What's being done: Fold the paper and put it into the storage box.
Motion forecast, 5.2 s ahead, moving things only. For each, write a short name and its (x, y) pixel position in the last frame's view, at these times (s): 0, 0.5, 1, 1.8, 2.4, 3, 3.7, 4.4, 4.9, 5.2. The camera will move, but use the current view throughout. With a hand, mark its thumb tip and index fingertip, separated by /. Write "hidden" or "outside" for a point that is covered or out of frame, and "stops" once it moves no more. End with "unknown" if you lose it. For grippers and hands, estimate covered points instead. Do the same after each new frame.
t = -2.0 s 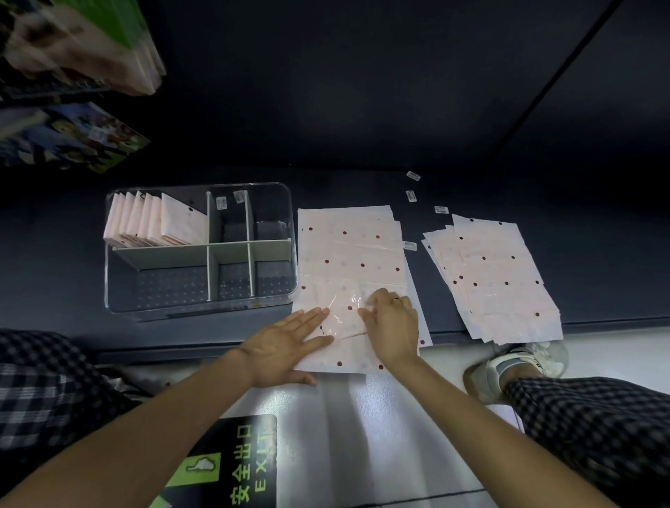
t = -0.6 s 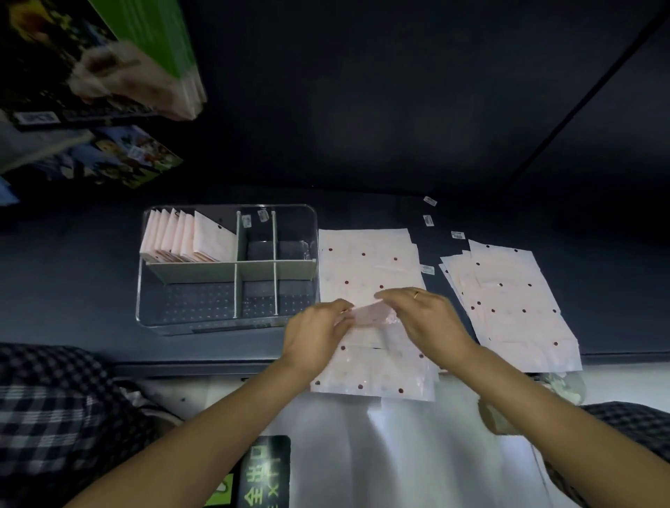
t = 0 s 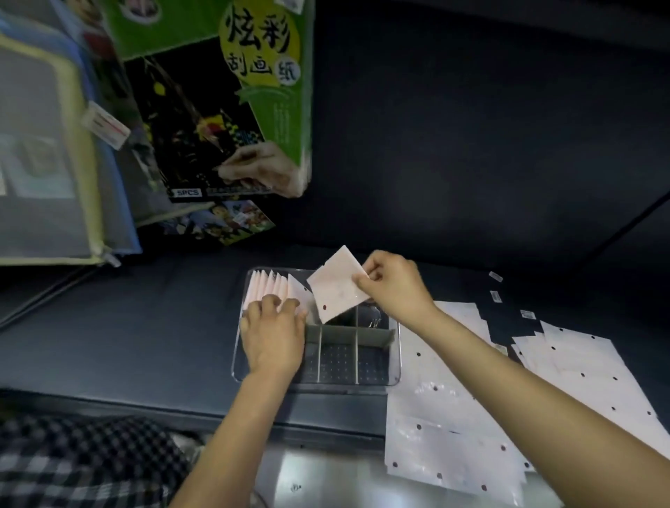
pink dotted paper bag: (337, 284) (313, 289) (306, 300) stops
pink dotted paper bag: (445, 403) (445, 403) (445, 403) (441, 398) (455, 400) (463, 396) (457, 390) (460, 403) (460, 402) (471, 400)
left hand: (298, 308)/(293, 299) (293, 304)/(287, 298) (294, 315)/(293, 305) (416, 465)/(427, 445) (443, 473)/(447, 445) (450, 381)/(449, 359) (465, 449)/(467, 406) (438, 436)/(426, 387) (457, 428)/(454, 379) (453, 391)/(466, 367)
right hand: (355, 277)/(362, 281) (320, 282)/(324, 281) (316, 287)/(315, 302) (504, 487)/(498, 488) (534, 456)/(539, 450) (523, 380)/(525, 382) (509, 371)/(507, 357) (509, 450)/(512, 436) (514, 427)/(511, 424) (523, 410)/(523, 414)

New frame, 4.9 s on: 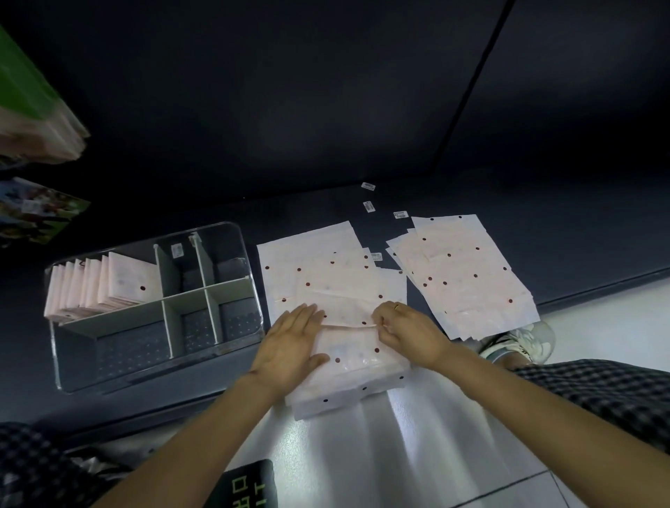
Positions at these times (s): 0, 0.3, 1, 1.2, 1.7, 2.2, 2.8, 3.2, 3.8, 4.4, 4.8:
pink dotted paper bag: (345, 319) (350, 315) (344, 314) (347, 314) (351, 312) (327, 321) (318, 319) (317, 317) (316, 316) (311, 310) (264, 288)
left hand: (331, 348)/(323, 302) (315, 316)/(326, 288) (349, 351)/(351, 315) (346, 353)/(349, 319) (325, 345)/(319, 312) (335, 357)/(343, 340) (305, 337)/(295, 317) (331, 380)/(317, 331) (310, 388)/(309, 335) (314, 349)/(310, 316) (251, 291)/(256, 290)
right hand: (384, 326)/(383, 324) (384, 309)/(382, 313) (360, 310)/(354, 304) (375, 347)/(368, 337) (410, 357)/(404, 346) (342, 370)/(349, 364) (333, 313)/(352, 325) (336, 306)/(344, 302) (348, 347)/(348, 340) (360, 340)/(333, 320) (302, 260)/(283, 270)

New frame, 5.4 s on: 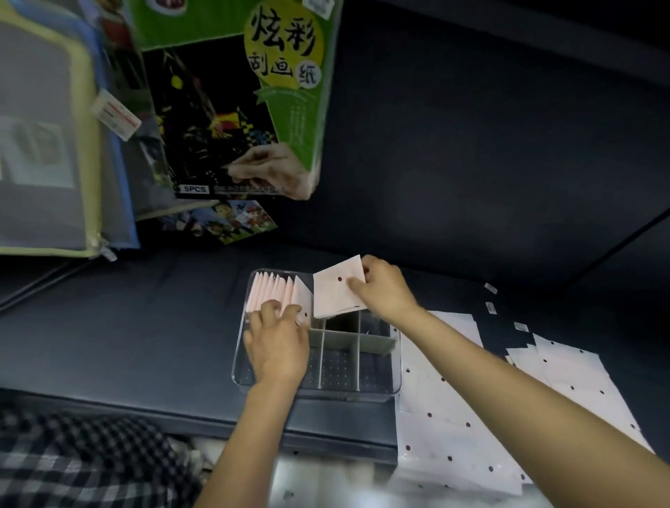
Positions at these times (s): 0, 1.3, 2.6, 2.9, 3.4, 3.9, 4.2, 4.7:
pink dotted paper bag: (338, 287) (293, 298) (313, 304) stops
pink dotted paper bag: (450, 408) (450, 408) (445, 429) (457, 436) (460, 386) (440, 381) (449, 382) (443, 384)
left hand: (301, 319)/(297, 303) (294, 333)/(293, 320) outside/(454, 461) outside/(478, 441) (445, 381)/(439, 340) (455, 485)/(456, 437) (456, 471)/(458, 421) (439, 459)/(431, 422)
right hand: (350, 277)/(350, 272) (293, 290)/(287, 300) (526, 503)/outside (553, 453)/(543, 442) (527, 361)/(518, 362) (500, 395)/(488, 377) (490, 453)/(483, 426) (487, 442)/(483, 418)

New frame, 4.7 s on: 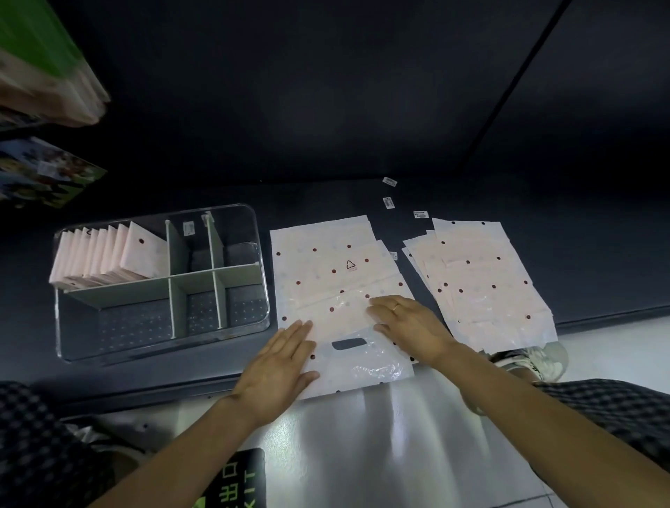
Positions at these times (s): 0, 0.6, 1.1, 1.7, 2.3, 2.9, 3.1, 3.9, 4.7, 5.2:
pink dotted paper bag: (345, 293) (344, 303) (346, 317) (342, 324) (342, 325) (316, 330) (310, 324) (305, 317) (200, 298) (163, 228)
left hand: (320, 369)/(318, 335) (339, 341)/(334, 306) (320, 348)/(332, 316) (335, 380)/(336, 337) (340, 363)/(340, 329) (311, 365)/(307, 348) (341, 398)/(340, 357) (332, 376)/(319, 332) (184, 289)/(177, 296) (129, 256)/(134, 238)
right hand: (380, 338)/(376, 317) (376, 320)/(368, 309) (351, 293)/(348, 290) (370, 358)/(364, 338) (406, 337)/(398, 333) (290, 315)/(294, 310) (282, 309)/(280, 300) (324, 318)/(333, 315) (182, 292)/(187, 284) (155, 213)/(163, 211)

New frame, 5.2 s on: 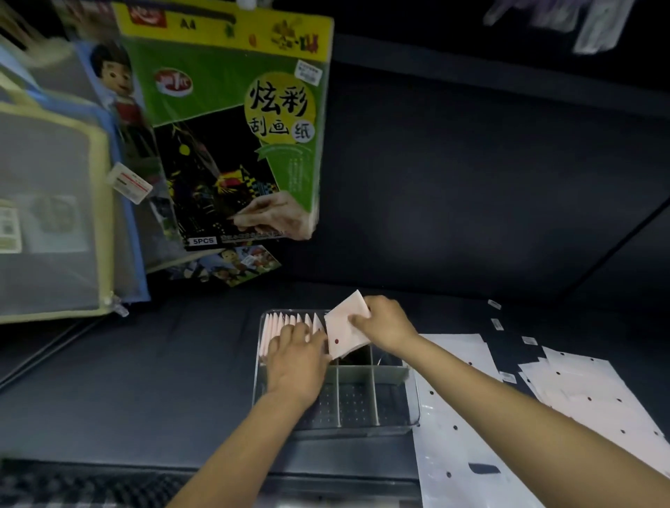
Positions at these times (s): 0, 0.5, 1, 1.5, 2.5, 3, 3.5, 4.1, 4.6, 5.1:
pink dotted paper bag: (347, 325) (327, 325) (323, 334) (328, 338) stops
pink dotted paper bag: (466, 419) (466, 419) (466, 419) (466, 419) (487, 413) (463, 410) (465, 411) (458, 406) (460, 407) (468, 412)
left hand: (326, 345)/(324, 329) (316, 343)/(320, 334) (321, 345)/(322, 324) (396, 399)/(396, 385) (473, 399)/(476, 382) outside/(477, 474) (463, 496)/(453, 440) (468, 466)/(462, 443) (471, 456)/(465, 421) (472, 426)/(481, 394)
right hand: (351, 313)/(350, 311) (332, 330)/(332, 335) (322, 332)/(325, 347) (485, 443)/(481, 427) (548, 390)/(547, 396) (515, 389)/(514, 366) (546, 492)/(531, 462) (533, 458)/(521, 444) (538, 444)/(527, 435) (521, 395)/(514, 387)

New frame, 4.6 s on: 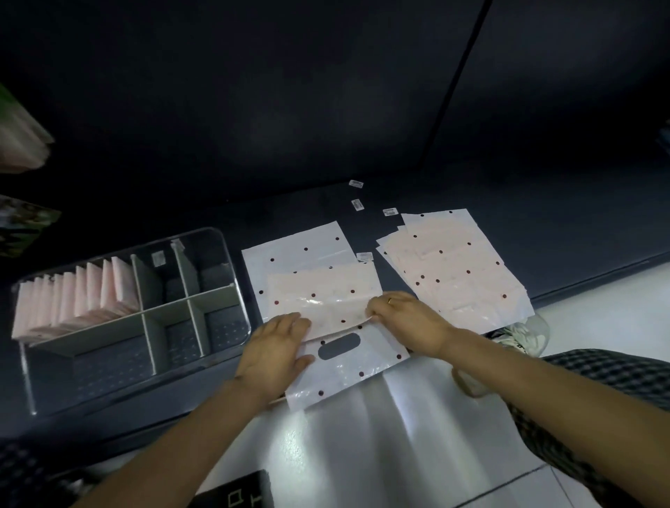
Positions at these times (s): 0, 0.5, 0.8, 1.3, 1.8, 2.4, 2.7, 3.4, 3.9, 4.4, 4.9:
pink dotted paper bag: (325, 301) (330, 303) (324, 305) (324, 306) (321, 305) (315, 333) (316, 335) (308, 338) (301, 338) (302, 337) (300, 332)
left hand: (314, 349)/(311, 316) (303, 323)/(309, 288) (323, 343)/(320, 307) (308, 354)/(303, 316) (305, 356)/(297, 317) (319, 370)/(322, 358) (301, 365)/(296, 377) (306, 383)/(301, 347) (300, 386)/(299, 347) (266, 432)/(279, 397) (280, 359)/(276, 341)
right hand: (380, 314)/(373, 309) (364, 272)/(361, 266) (346, 305)/(337, 287) (384, 332)/(377, 310) (394, 321)/(381, 311) (328, 376)/(333, 368) (334, 342)/(334, 327) (320, 325)/(336, 336) (329, 377)/(317, 360) (332, 382)/(319, 368) (327, 347)/(309, 333)

